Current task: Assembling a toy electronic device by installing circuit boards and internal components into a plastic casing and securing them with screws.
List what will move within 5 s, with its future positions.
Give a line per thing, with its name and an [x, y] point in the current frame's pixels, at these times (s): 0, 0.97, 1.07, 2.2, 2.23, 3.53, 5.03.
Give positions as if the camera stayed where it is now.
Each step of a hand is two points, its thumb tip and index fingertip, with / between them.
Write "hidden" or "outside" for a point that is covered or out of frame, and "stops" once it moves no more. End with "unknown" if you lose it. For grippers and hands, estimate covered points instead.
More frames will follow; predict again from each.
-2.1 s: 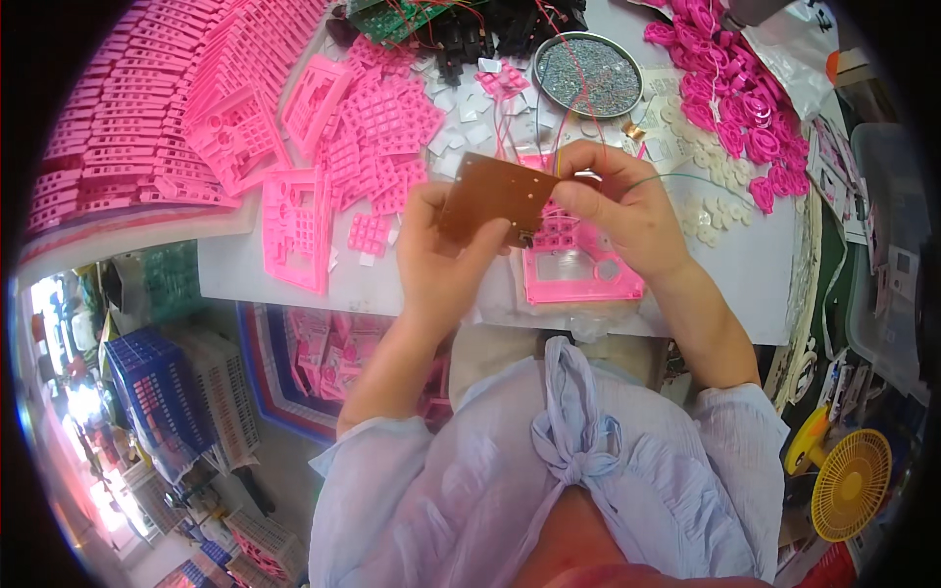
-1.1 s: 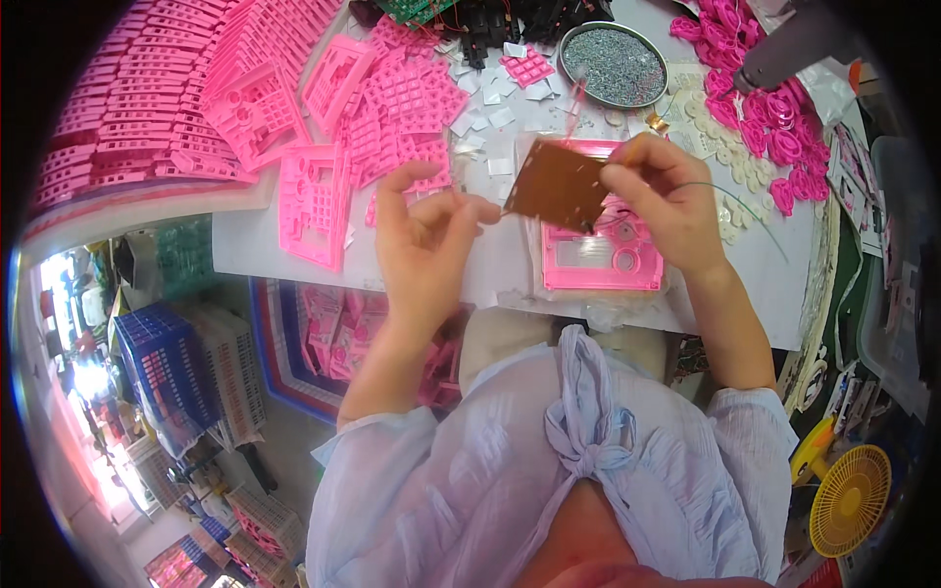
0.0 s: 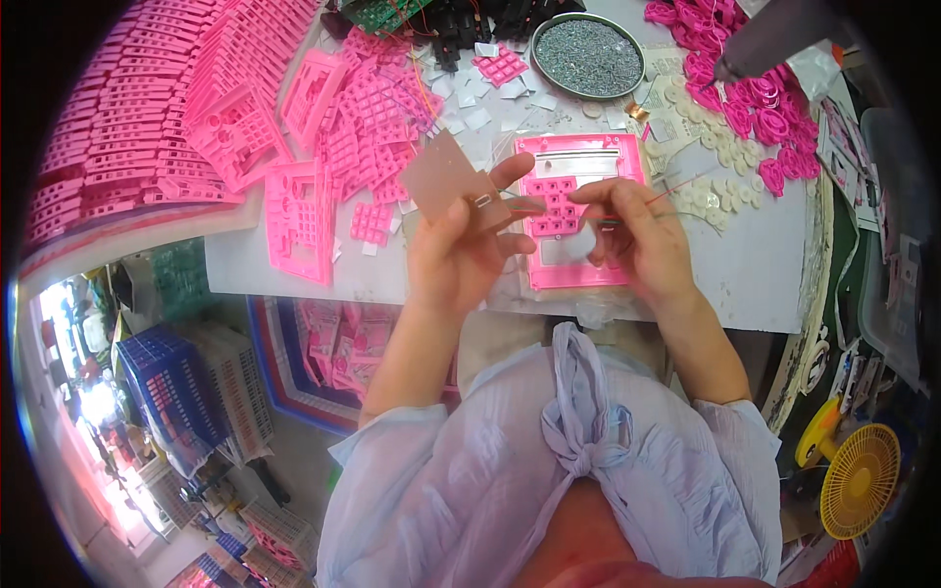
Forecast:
brown circuit board with wires: [453, 185] [448, 189] [461, 204] [572, 273] [577, 253] [553, 201] [562, 210]
gray electric screwdriver: [779, 32] [779, 32] [779, 32] [779, 32] [779, 32] [779, 32] [740, 8]
left hand: [453, 202]/[493, 165] [464, 209]/[466, 170] [478, 228]/[476, 186] [565, 326]/[574, 289] [564, 326]/[575, 291] [557, 287]/[559, 224] [589, 68]/[577, 59]
right hand: [621, 182]/[572, 200] [643, 288]/[642, 302] [654, 323]/[657, 334] [583, 275]/[563, 234] [584, 256]/[566, 218] [592, 240]/[564, 197] unknown

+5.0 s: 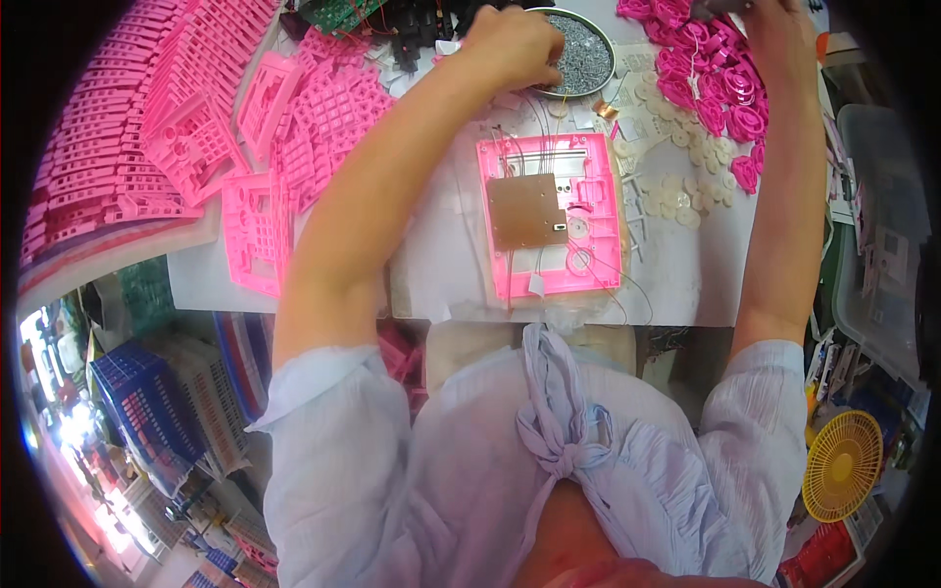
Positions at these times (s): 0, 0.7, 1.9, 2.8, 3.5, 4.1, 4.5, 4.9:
gray electric screwdriver: [723, 6] [791, 148] [667, 152] [720, 180] [627, 244] [590, 224] [570, 140] [577, 151]
left hand: [557, 64]/[544, 55] [559, 191]/[561, 175] [527, 247]/[520, 245] [551, 148]/[549, 139] [536, 43]/[528, 47] [519, 250]/[512, 242] [514, 279]/[502, 259] [533, 304]/[531, 285]

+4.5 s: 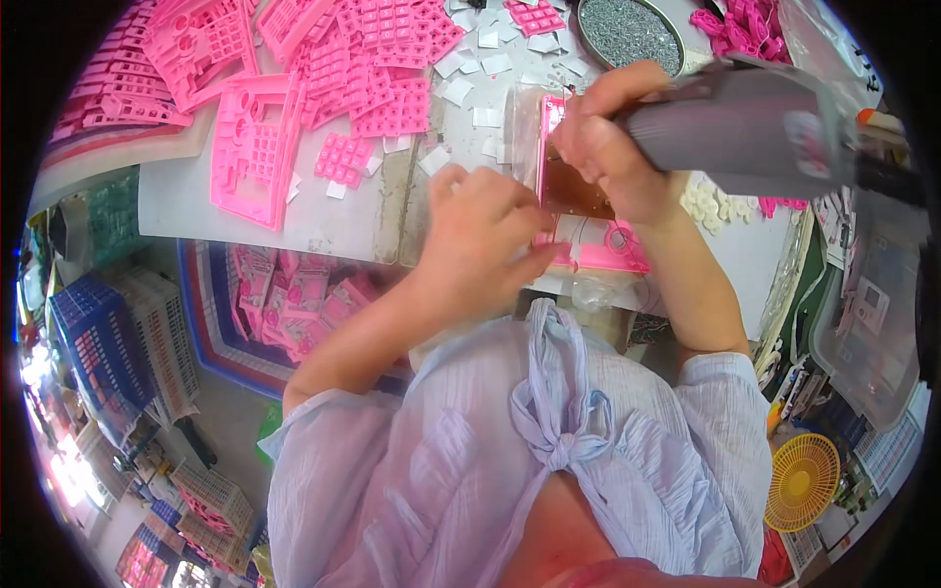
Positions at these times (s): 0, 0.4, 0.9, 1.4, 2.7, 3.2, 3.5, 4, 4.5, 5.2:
gray electric screwdriver: [728, 129] [727, 138] [711, 140] [709, 141] [781, 203] [801, 239] [796, 216] [726, 113] [721, 68] hidden
left hand: [551, 245]/[548, 221] [562, 275]/[570, 254] [538, 218]/[522, 205] [538, 207]/[522, 206] [548, 203]/[543, 191] [567, 222]/[559, 216] [560, 212]/[552, 206] [561, 241]/[557, 206] [567, 245]/[576, 235] [568, 209]/[569, 193]
right hand: [577, 129]/[589, 107] [578, 135]/[586, 108] [563, 151]/[561, 112] [559, 148]/[563, 111] [641, 191]/[638, 137] [688, 237]/[694, 172] [675, 211]/[676, 150] [580, 117]/[592, 101] [582, 144]/[568, 57] [593, 195]/[589, 176]

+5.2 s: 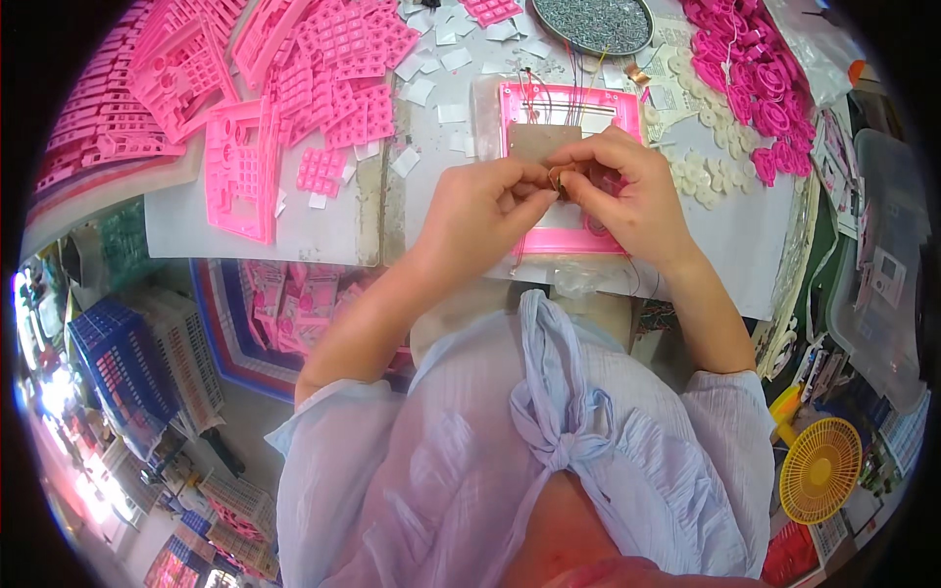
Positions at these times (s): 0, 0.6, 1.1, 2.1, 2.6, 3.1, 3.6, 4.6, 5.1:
small copper foil tab: [557, 178] [556, 182] [555, 183] [561, 191] [552, 193] [553, 194] [557, 198] [543, 205] [538, 216]
left hand: [542, 196]/[543, 179] [549, 194]/[550, 184] [533, 196]/[531, 183] [541, 198]/[544, 192] [551, 209]/[547, 191] [555, 211]/[541, 176] [547, 206]/[543, 193] [537, 209]/[533, 197] [485, 163]/[451, 123]
right hand: [563, 179]/[558, 160] [568, 193]/[569, 180] [570, 189]/[572, 178] [572, 199]/[574, 186] [569, 202]/[569, 193] [570, 208]/[566, 196] [572, 209]/[569, 196] [557, 237]/[555, 219] [578, 259]/[556, 232]

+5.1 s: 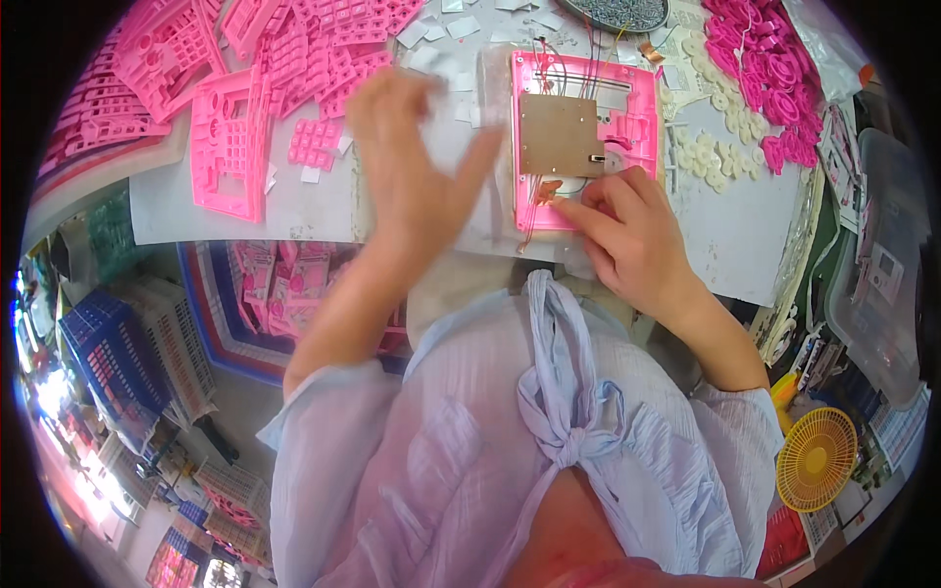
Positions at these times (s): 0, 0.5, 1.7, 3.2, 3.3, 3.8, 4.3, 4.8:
left hand: [495, 133]/[461, 88] [484, 208]/[495, 175] [530, 184]/[542, 159] [583, 238]/[592, 225] [583, 241]/[599, 226] [585, 249]/[615, 230] [521, 52]/[497, 39] [563, 97]/[567, 83]
right hand: [587, 237]/[567, 208] [556, 238]/[549, 183] [623, 173]/[616, 151] [636, 235]/[639, 220] [639, 240]/[638, 220] [662, 204]/[651, 180] [574, 93]/[581, 85] [583, 144]/[571, 120]

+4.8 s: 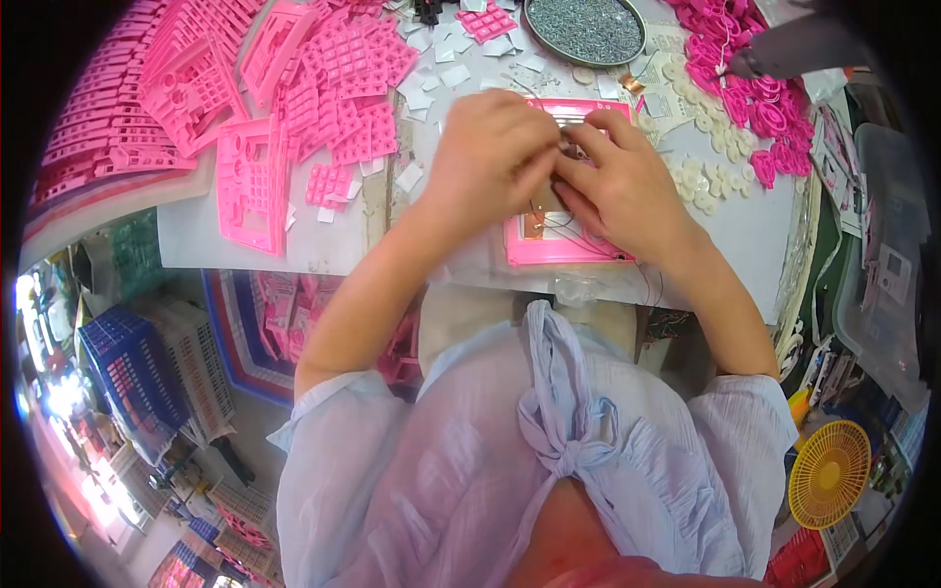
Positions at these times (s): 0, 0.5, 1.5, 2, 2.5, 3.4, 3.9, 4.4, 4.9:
left hand: [544, 139]/[545, 125] [493, 124]/[484, 116] [506, 91]/[507, 79] [553, 105]/[557, 91] [552, 122]/[548, 116] [565, 137]/[562, 122] [565, 138]/[556, 126] [565, 132]/[557, 126] [566, 124]/[564, 118]
right hand: [567, 181]/[555, 159] [544, 93]/[545, 83] [545, 122]/[522, 105] [580, 140]/[554, 123] [595, 157]/[598, 145] [607, 173]/[610, 165] [600, 164]/[597, 150] [609, 177]/[593, 157] [599, 184]/[588, 157]

